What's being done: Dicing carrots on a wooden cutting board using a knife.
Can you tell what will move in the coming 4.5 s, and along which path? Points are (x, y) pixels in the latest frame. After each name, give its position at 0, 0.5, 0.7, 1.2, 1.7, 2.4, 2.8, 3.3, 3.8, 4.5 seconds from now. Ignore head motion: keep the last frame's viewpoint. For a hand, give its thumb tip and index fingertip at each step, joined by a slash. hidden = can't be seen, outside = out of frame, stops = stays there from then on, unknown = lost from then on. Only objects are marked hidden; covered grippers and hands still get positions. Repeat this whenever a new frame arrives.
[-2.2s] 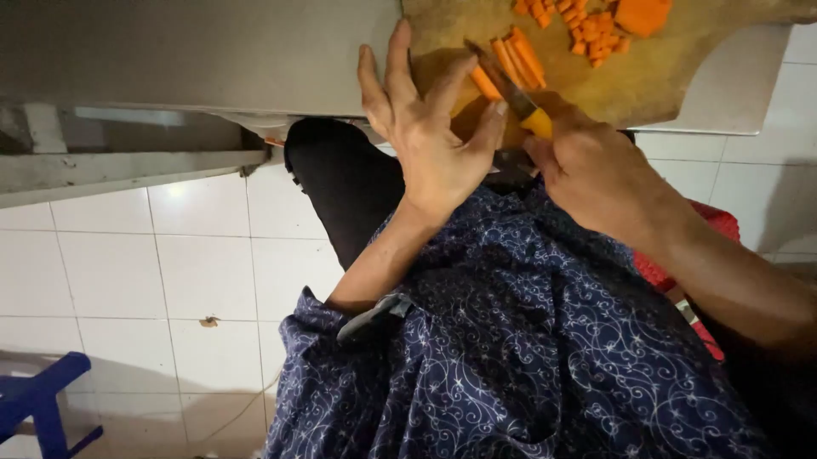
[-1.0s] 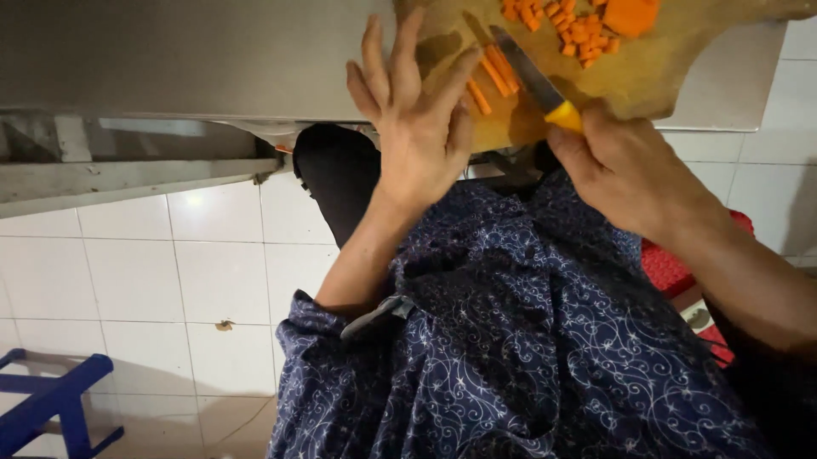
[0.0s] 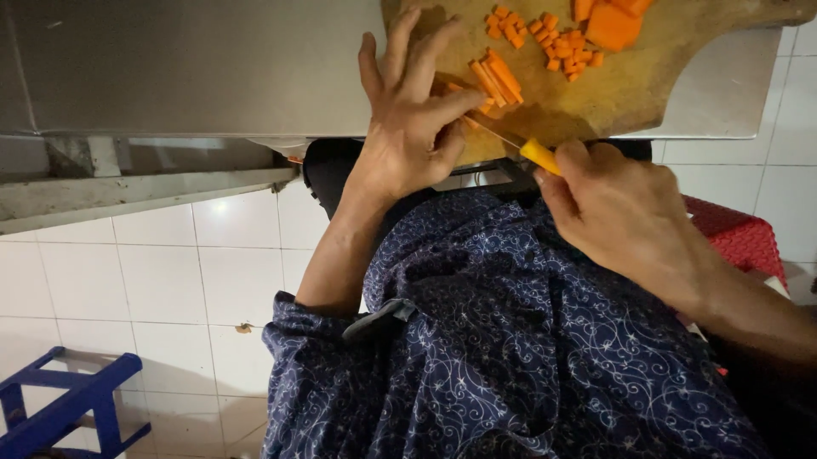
knife with yellow handle: (521, 147) (550, 141) (555, 125) (555, 119) (547, 123) (538, 134) (523, 115) (530, 136) (528, 131) (522, 128)
larger bunch of carrot sticks: (498, 79) (498, 79) (505, 71) (517, 49) stops
left hand: (460, 128)/(481, 102) (464, 118)/(461, 102) (473, 123)/(458, 104) (444, 130)/(446, 127) (475, 122)/(469, 112) (470, 118)/(470, 115) (472, 120)/(474, 106) stops
right hand: (545, 176)/(570, 174) (579, 177)/(602, 188) (578, 162)/(602, 178) (575, 156)/(585, 136) (567, 161)/(569, 121) (557, 170)/(579, 169) (536, 155)/(556, 149) (540, 171)/(569, 175) (539, 168)/(564, 159) (532, 166)/(556, 163)

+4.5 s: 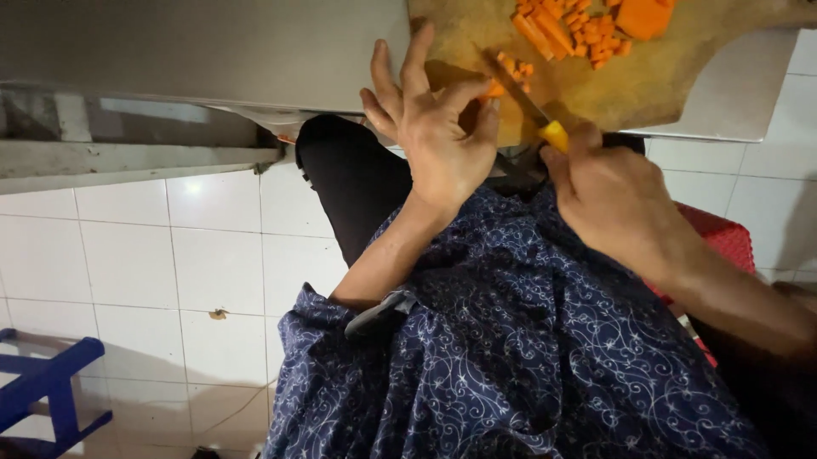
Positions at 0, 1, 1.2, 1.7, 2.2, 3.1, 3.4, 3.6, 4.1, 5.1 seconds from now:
knife with yellow handle: (537, 117) (532, 108) (531, 129) (521, 111) (638, 73) (567, 137) (512, 134) (568, 83) (582, 94) (559, 100)
larger bunch of carrot sticks: (544, 32) (544, 32) (544, 32) (544, 32) (558, 34) (520, 17) outside (487, 3) (503, 67) (503, 71)
left hand: (490, 107)/(493, 96) (489, 106)/(487, 105) (487, 107)/(488, 109) (490, 111)/(484, 105) (518, 34)/(572, 8) (494, 18)/(515, 9) (487, 8)/outside (480, 14)/(478, 0) (465, 108)/(461, 91) (477, 95)/(482, 73)
right hand: (546, 157)/(568, 155) (539, 142)/(550, 101) (538, 164)/(568, 151) (522, 144)/(525, 108) (633, 112)/(661, 137) (591, 177)/(599, 195) (531, 171)/(534, 174) (583, 125)/(577, 77) (596, 129)/(605, 137) (571, 139)/(588, 148)

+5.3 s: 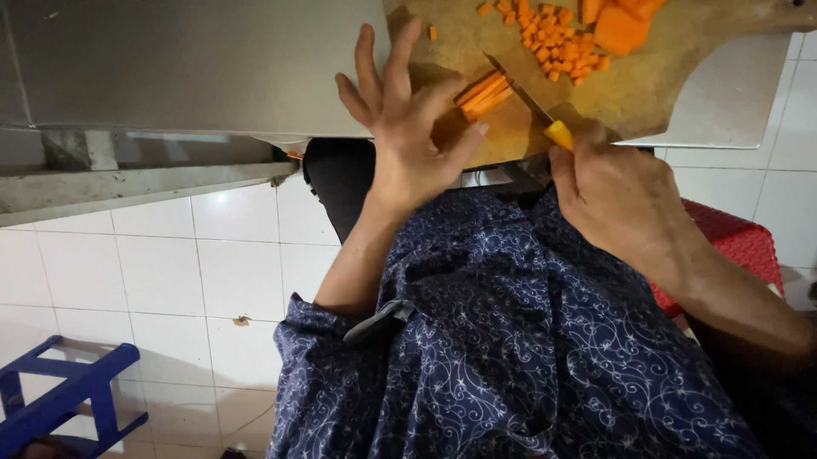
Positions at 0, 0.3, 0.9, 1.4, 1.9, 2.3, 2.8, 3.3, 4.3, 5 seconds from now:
knife with yellow handle: (544, 117) (549, 114) (546, 126) (536, 134) (530, 116) (524, 131) (517, 122) (522, 134) (520, 138) (517, 125)
larger bunch of carrot sticks: (484, 96) (485, 93) (488, 91) (486, 89) (485, 93) (480, 94) (480, 94) (476, 94) (474, 98) (469, 103)
left hand: (483, 121)/(466, 93) (475, 113)/(470, 105) (475, 104)/(468, 121) (477, 104)/(467, 123) (473, 108)/(472, 119) (474, 103)/(470, 119) (474, 108)/(473, 109) (474, 106)/(471, 110) (462, 115)/(464, 125) (469, 119)/(468, 103)
right hand: (557, 153)/(576, 162) (565, 154)/(578, 158) (554, 167)/(575, 166) (548, 173)/(571, 172) (537, 153)/(556, 158) (535, 169)/(561, 172) (525, 161)/(543, 160) (529, 173)/(562, 170) (530, 176)/(557, 174) (521, 163)/(521, 132)

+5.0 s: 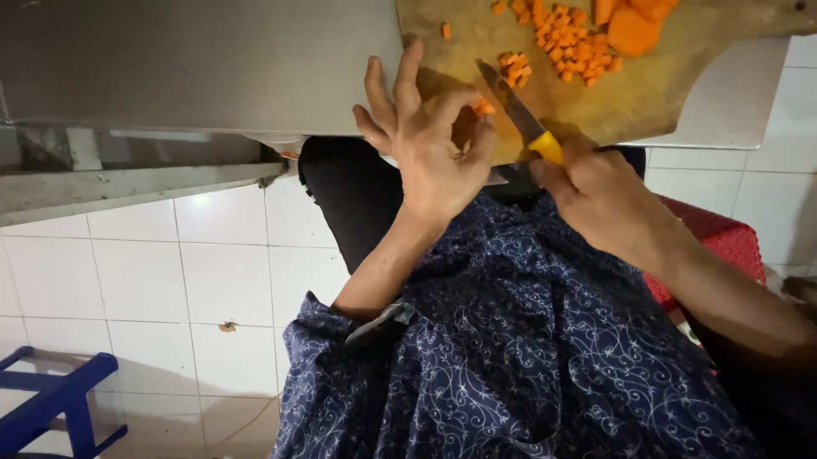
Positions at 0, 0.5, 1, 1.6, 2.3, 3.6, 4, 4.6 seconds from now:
knife with yellow handle: (530, 129) (524, 145) (522, 150) (541, 127) (541, 139) (545, 146) (603, 117) (609, 131)
left hand: (482, 122)/(481, 106) (483, 124)/(472, 111) (480, 123)/(475, 129) (484, 122)/(472, 111) (494, 106)/(488, 115) (526, 13)/outside (561, 45)/(605, 27) (619, 54)/(606, 4)
right hand: (535, 167)/(533, 135) (534, 182)/(566, 173) (530, 183)/(565, 180) (550, 164)/(554, 141) (554, 173)/(582, 180) (555, 177)/(571, 188) (620, 141)/(647, 132) (623, 158)/(660, 165)

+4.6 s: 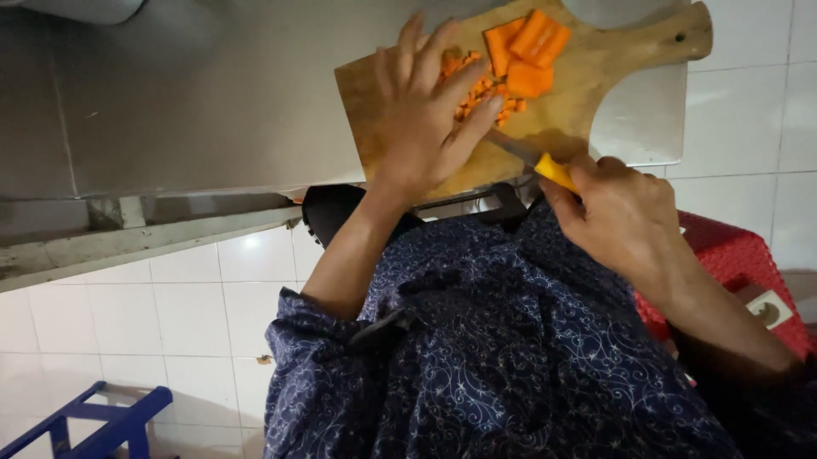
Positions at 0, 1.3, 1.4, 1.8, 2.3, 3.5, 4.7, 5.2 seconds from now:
knife with yellow handle: (532, 158) (504, 151) (509, 145) (482, 155) (485, 151) (472, 166) (457, 152) (469, 168)
rectangular carrot slab: (540, 40) (419, 105) (427, 132) (419, 142) (419, 145) (412, 139) stops
left hand: (498, 101)/(487, 63) (397, 101)/(395, 91) (408, 123)/(398, 135) (432, 162)/(402, 136) (437, 159)/(404, 152) (427, 156)/(419, 139) (423, 163)/(417, 135) (421, 164)/(414, 140)
right hand: (545, 181)/(584, 183) (524, 181)/(526, 168) (532, 176)/(540, 176) (501, 181)/(505, 168) (503, 180)/(508, 160) (486, 196)/(508, 187) (471, 186)/(463, 177) (477, 198)/(501, 193)

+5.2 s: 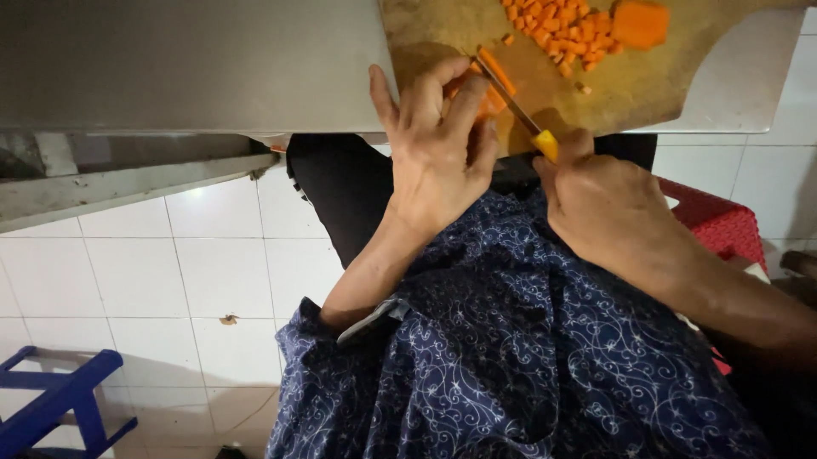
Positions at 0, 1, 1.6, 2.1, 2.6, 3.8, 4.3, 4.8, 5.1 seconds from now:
knife with yellow handle: (531, 128) (529, 116) (537, 128) (551, 105) (537, 120) (541, 128) (544, 116) (530, 125) (526, 123)
left hand: (484, 119)/(482, 86) (485, 124)/(488, 84) (486, 122)/(492, 90) (485, 122)/(481, 71) (490, 133)/(512, 83) (492, 118)/(484, 85) stops
right hand: (538, 166)/(568, 161) (556, 161)/(567, 137) (548, 172)/(565, 165) (556, 147)/(553, 137) (563, 151)/(586, 162) (555, 176)/(570, 156) (560, 164)/(575, 126) (548, 169)/(567, 151) (535, 158)/(561, 144)

